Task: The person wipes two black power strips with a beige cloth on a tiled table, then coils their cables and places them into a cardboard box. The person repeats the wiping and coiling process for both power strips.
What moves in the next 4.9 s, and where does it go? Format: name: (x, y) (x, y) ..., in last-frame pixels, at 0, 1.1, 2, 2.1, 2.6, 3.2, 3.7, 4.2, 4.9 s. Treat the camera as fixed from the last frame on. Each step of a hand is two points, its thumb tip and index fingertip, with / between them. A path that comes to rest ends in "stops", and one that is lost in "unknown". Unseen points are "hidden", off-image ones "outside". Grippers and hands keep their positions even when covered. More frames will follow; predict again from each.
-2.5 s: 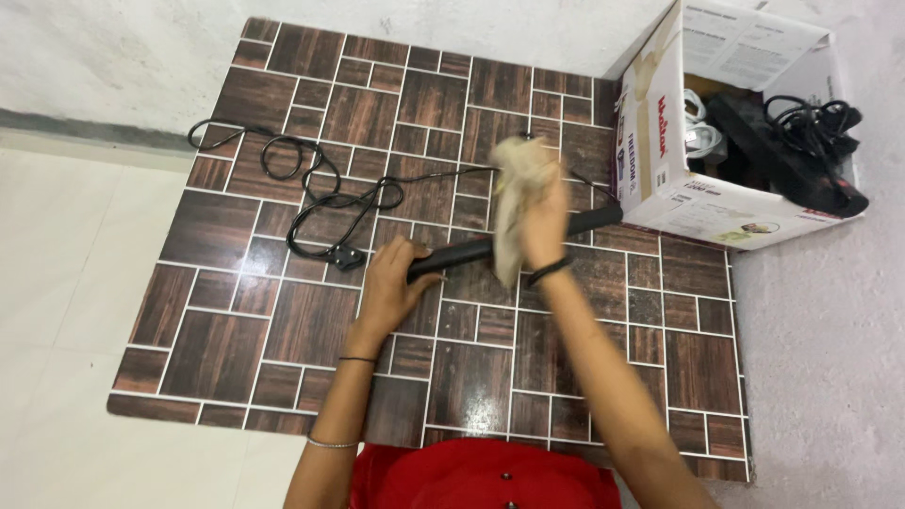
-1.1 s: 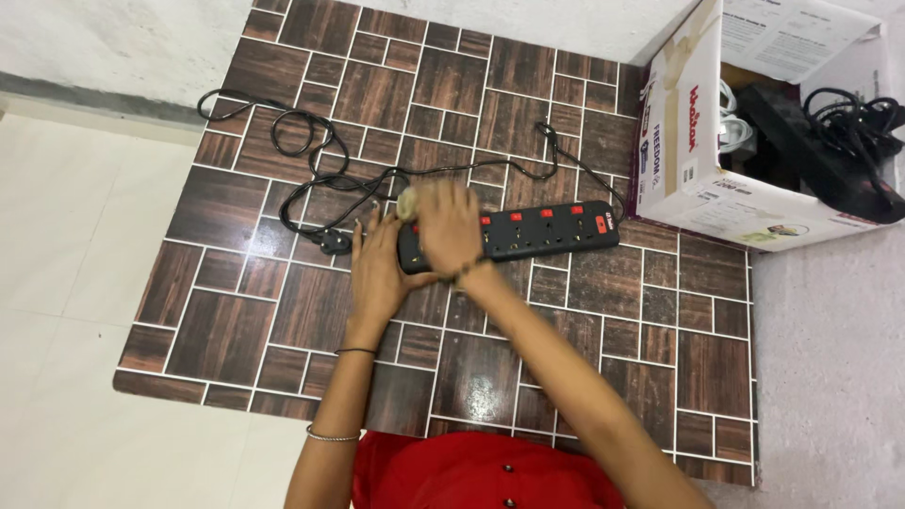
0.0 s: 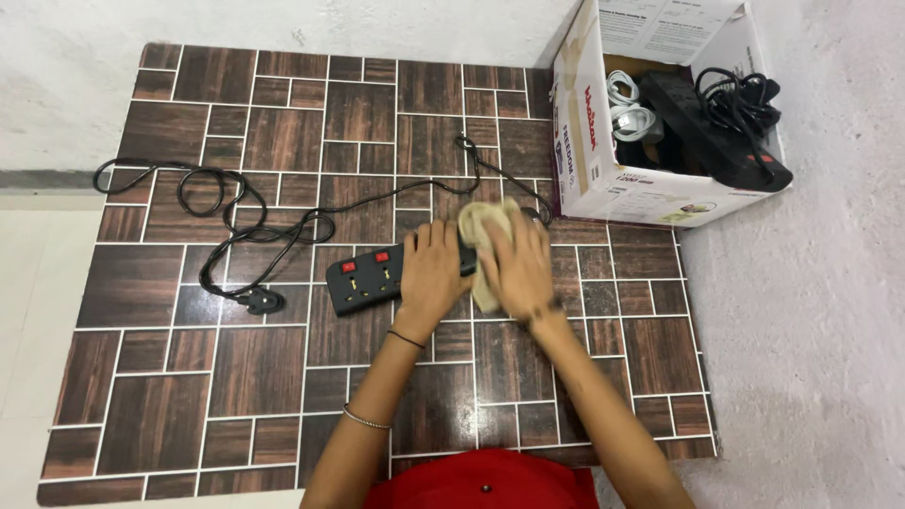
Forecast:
black power strip with red switches and cord: (431, 264) (377, 297) (270, 345) (258, 345) (262, 342) (242, 355) (257, 348) (256, 347) (245, 371)
beige cloth: (485, 240) (514, 281) (533, 279) (548, 284) (541, 286) (577, 288) (499, 287) (488, 261) (495, 285)
left hand: (484, 280)/(450, 224) (485, 309)/(461, 246) (422, 237)/(433, 227) (408, 223)/(417, 218) (485, 260)/(492, 257) (349, 155)/(339, 128) (420, 143)/(433, 153) (452, 193)/(470, 190) (265, 73)/(293, 70)
right hand: (481, 247)/(490, 218) (516, 275)/(504, 251) (538, 279)/(540, 253) (550, 284)/(553, 258) (538, 275)/(538, 248) (568, 269)/(564, 241) (492, 269)/(490, 234) (487, 243)/(486, 219) (501, 280)/(507, 266)

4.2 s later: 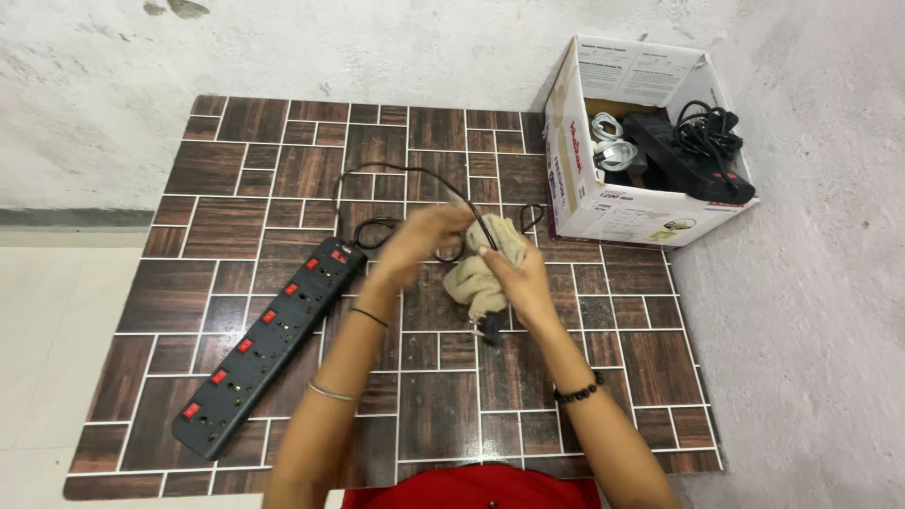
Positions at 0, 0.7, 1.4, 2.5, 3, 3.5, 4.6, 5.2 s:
black power strip with red switches and cord: (269, 346) (259, 367) (259, 356) (267, 353) stops
beige cloth: (482, 269) (490, 298) (502, 297) (488, 275) (535, 285) (554, 303) stops
left hand: (450, 211)/(467, 208) (292, 107)/(316, 105) (329, 99)/(350, 109) (487, 220)/(499, 216) (417, 173)/(435, 173) (470, 208)/(465, 189) (471, 204)/(480, 191) (428, 160)/(439, 160)
right hand: (482, 254)/(481, 234) (496, 291)/(501, 278) (501, 295)/(512, 274) (493, 246)/(484, 231) (549, 253)/(559, 240) (466, 234)/(475, 220) (497, 247)/(493, 244) (540, 213)/(535, 222)

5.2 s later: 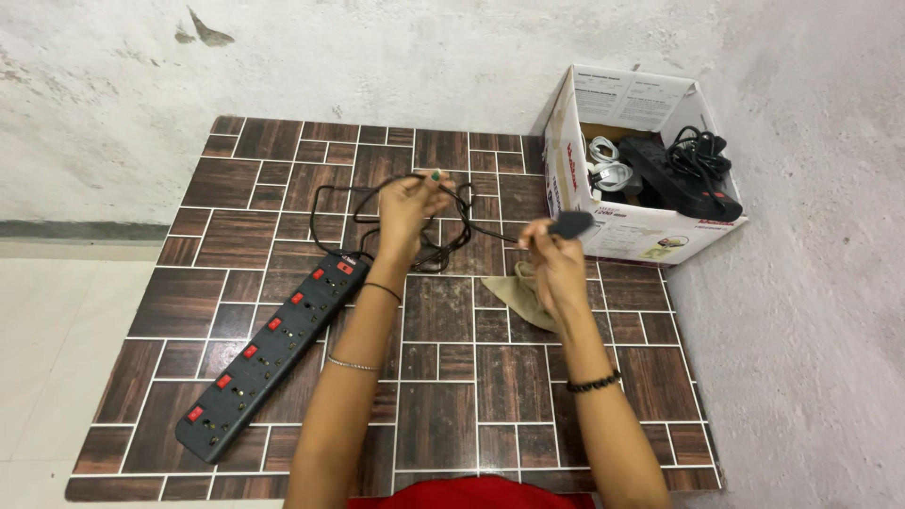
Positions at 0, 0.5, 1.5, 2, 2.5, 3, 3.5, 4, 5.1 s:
beige cloth: (530, 297) (530, 297) (530, 297) (584, 300) (690, 376) (690, 376) (601, 301) (506, 247) (489, 226)
left hand: (434, 174)/(444, 174) (377, 133)/(384, 142) (415, 210)/(431, 213) (327, 165)/(353, 172) (220, 162)/(248, 158) (439, 212)/(441, 202) (495, 279)/(490, 273) (425, 290)/(427, 269) (378, 199)/(371, 180)
right hand: (540, 226)/(534, 234) (639, 249)/(617, 258) (489, 261)/(501, 252) (532, 269)/(522, 256) (657, 293)/(658, 280) (525, 258)/(522, 245) (616, 285)/(615, 268) (519, 233)/(515, 215) (500, 226)/(494, 225)

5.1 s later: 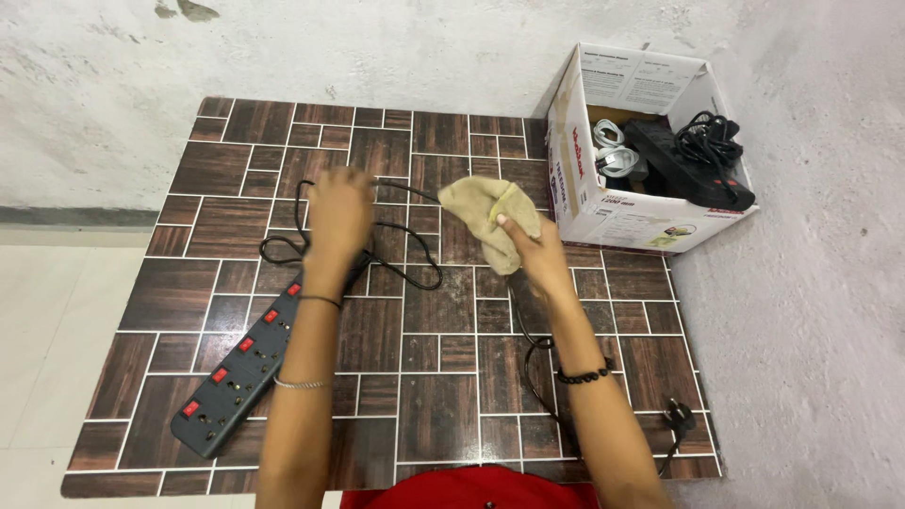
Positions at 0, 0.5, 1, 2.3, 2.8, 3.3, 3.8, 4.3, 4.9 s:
beige cloth: (491, 216) (565, 217) (508, 275) (523, 245) (518, 249) (539, 242) (522, 257) (564, 296) (569, 313)
left hand: (376, 188)/(368, 169) (465, 247)/(474, 226) (395, 179)/(397, 181) (484, 264)/(491, 225) (454, 247)/(465, 230) (466, 247)/(477, 253) (495, 269)/(494, 253) (472, 247)/(474, 249) (478, 270)/(484, 266)
right hand: (502, 217)/(496, 215) (579, 201)/(574, 193) (512, 282)/(502, 270) (512, 238)/(502, 236) (509, 255)/(505, 259) (573, 225)/(542, 215) (516, 245)/(510, 243) (553, 293)/(575, 272) (583, 224)/(575, 197)

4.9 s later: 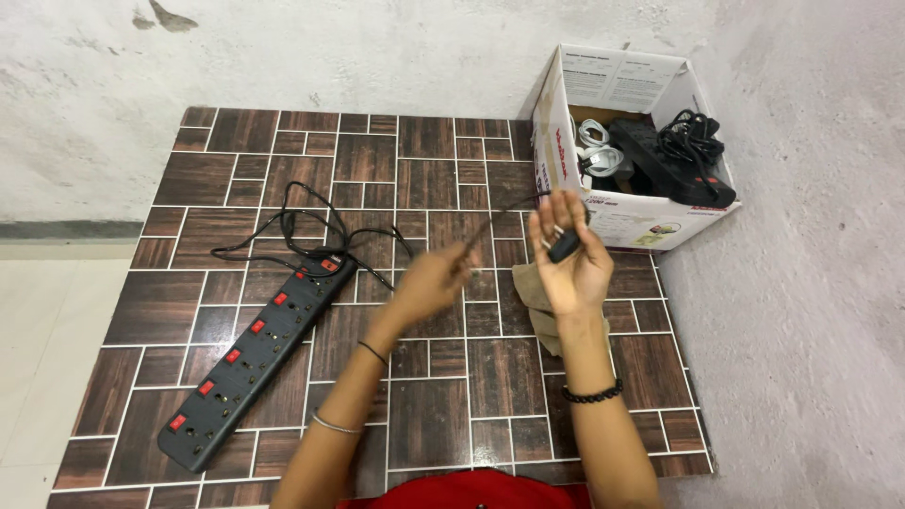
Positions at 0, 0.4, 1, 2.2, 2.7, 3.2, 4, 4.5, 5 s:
left hand: (468, 275)/(473, 271) (480, 270)/(471, 249) (487, 297)/(489, 285) (440, 314)/(463, 252) (468, 263)/(465, 281) (450, 244)/(449, 243) (489, 281)/(497, 279) (447, 245)/(447, 238) (445, 294)/(427, 295)
right hand: (569, 226)/(560, 200) (506, 299)/(494, 300) (570, 202)/(599, 168) (500, 288)/(537, 296) (556, 219)/(545, 227) (613, 199)/(602, 175) (561, 199)/(560, 177) (501, 345)/(494, 349) (542, 202)/(563, 169)

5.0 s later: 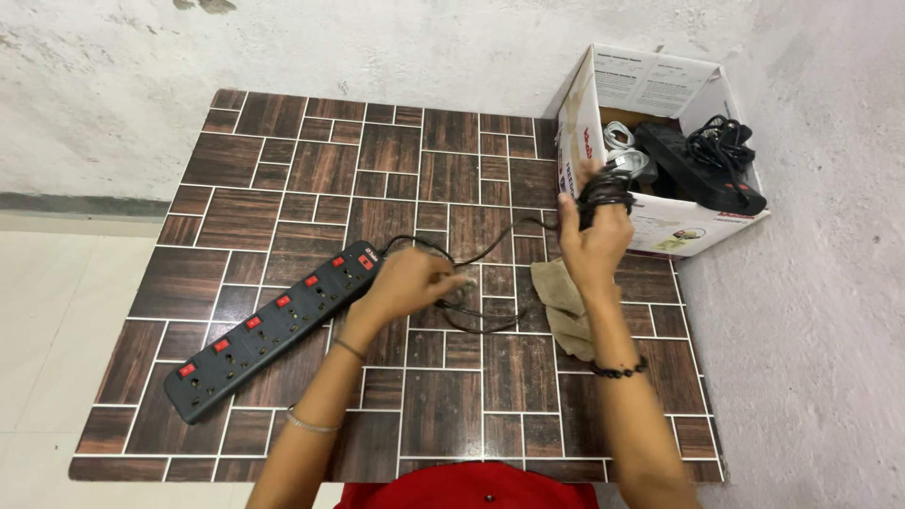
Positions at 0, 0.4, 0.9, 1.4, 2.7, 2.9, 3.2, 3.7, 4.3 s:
black power strip with red switches and cord: (274, 331) (270, 334) (269, 330) (281, 331) (272, 320) (271, 317) (264, 323) (275, 323) (293, 332)
left hand: (460, 283)/(441, 283) (333, 165)/(345, 192) (449, 197)/(456, 172) (517, 270)/(521, 255) (361, 183)/(360, 182) (405, 198)/(402, 178) (550, 233)/(560, 218) (522, 237)/(508, 230) (505, 269)/(506, 257)
right hand: (564, 194)/(588, 163) (531, 296)/(558, 308) (591, 266)/(563, 271) (574, 179)/(598, 150) (784, 272)/(767, 271) (701, 236)/(688, 225) (625, 213)/(604, 191) (534, 253)/(516, 263) (536, 203)/(547, 188)

